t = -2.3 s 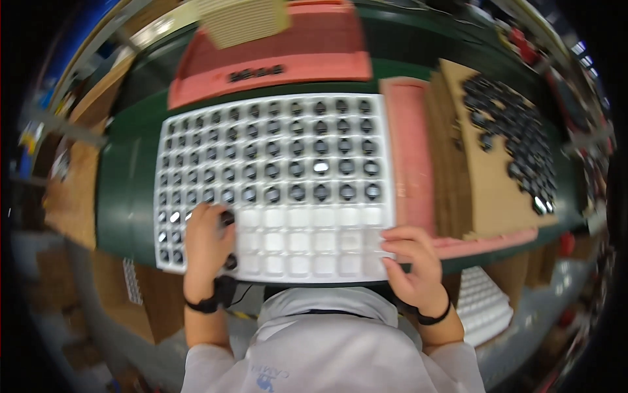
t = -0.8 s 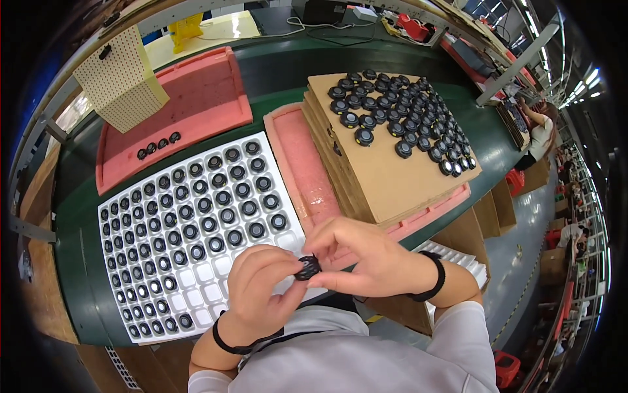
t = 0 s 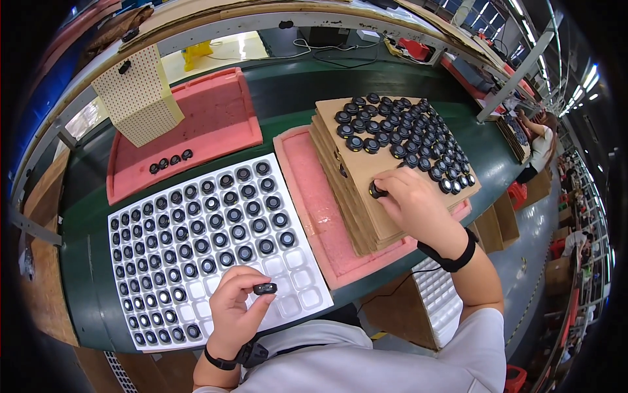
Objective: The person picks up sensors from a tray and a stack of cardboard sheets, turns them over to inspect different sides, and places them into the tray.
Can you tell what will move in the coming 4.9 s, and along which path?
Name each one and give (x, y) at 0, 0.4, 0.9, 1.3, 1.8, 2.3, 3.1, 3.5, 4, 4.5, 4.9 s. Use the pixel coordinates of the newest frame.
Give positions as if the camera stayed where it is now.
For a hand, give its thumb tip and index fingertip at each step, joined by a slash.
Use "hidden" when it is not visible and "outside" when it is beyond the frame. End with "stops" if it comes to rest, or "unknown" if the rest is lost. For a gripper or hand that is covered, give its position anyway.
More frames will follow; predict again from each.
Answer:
round black sensor: (265, 289) (265, 296) (258, 300) (257, 304) (258, 301) stops
round black sensor: (378, 189) (347, 262) (296, 293) (287, 296) (289, 294) stops
left hand: (274, 295)/(266, 280) (273, 303)/(266, 290) (272, 306)/(264, 292) (273, 316)/(266, 300) (270, 318)/(256, 289) (269, 317)/(259, 295) (271, 310)/(271, 296) stops
right hand: (387, 201)/(379, 182) (345, 274)/(335, 254) (294, 302)/(289, 286) (290, 308)/(283, 294) (295, 307)/(293, 285) (295, 307)/(293, 285) (295, 305)/(286, 289) stops

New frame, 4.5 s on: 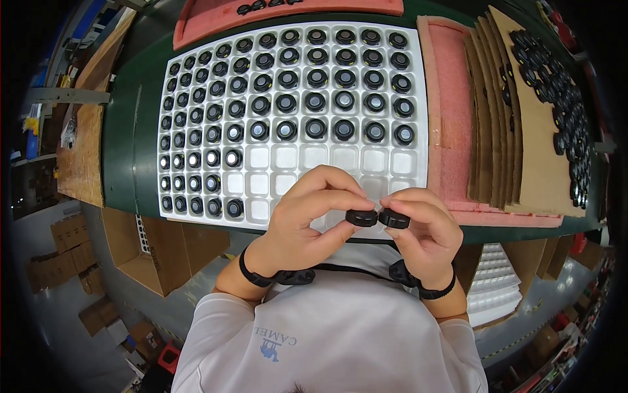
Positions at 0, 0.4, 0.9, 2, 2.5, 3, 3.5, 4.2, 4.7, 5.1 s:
round black sensor: (362, 217) (359, 211) (354, 205) (349, 206) (260, 163) (260, 160) stops
round black sensor: (394, 219) (396, 215) (389, 211) (381, 205) (305, 171) (283, 160) stops
round black sensor: (559, 143) (559, 143) (559, 143) (559, 143) (559, 143) (559, 143) (559, 143) (554, 150) (466, 168) (339, 195)
left hand: (352, 221)/(369, 207) (350, 219)/(367, 203) (357, 229)/(356, 185) (352, 228)/(352, 187) (254, 173)/(255, 156) (262, 174)/(262, 160) (261, 181)/(261, 164) (342, 200)/(348, 186) (415, 235)/(426, 209) (349, 212)/(353, 189)
right hand: (387, 224)/(389, 201) (387, 224)/(391, 197) (375, 234)/(393, 193) (375, 228)/(387, 190) (326, 176)/(309, 162) (303, 169)/(299, 164) (327, 192)/(325, 177) (557, 166)/(564, 148) (434, 239)/(436, 208) (531, 112)/(532, 71)

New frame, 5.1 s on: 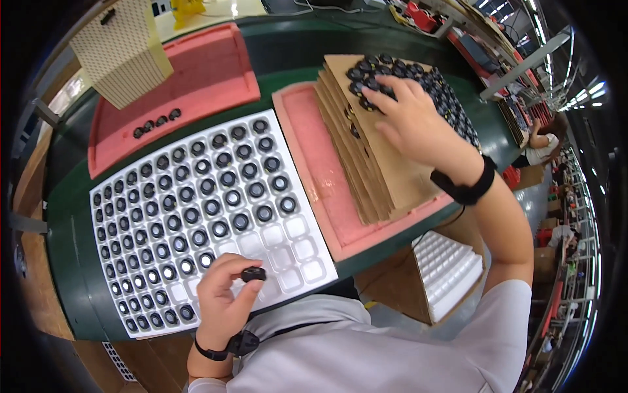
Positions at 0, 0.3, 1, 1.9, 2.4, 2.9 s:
round black sensor: (253, 274) (246, 276) (271, 280) (270, 287) stops
round black sensor: (368, 102) (376, 132) (315, 269) (294, 277) stops
left hand: (266, 283)/(261, 266) (252, 280)/(248, 269) (276, 288)/(273, 272) (275, 300)/(268, 276) (272, 300)/(260, 274) (275, 299)/(267, 283)
right hand: (383, 130)/(369, 97) (390, 139)/(375, 120) (317, 285)/(315, 261) (296, 295)/(300, 273) (295, 295)/(302, 267) (294, 293)/(299, 267)

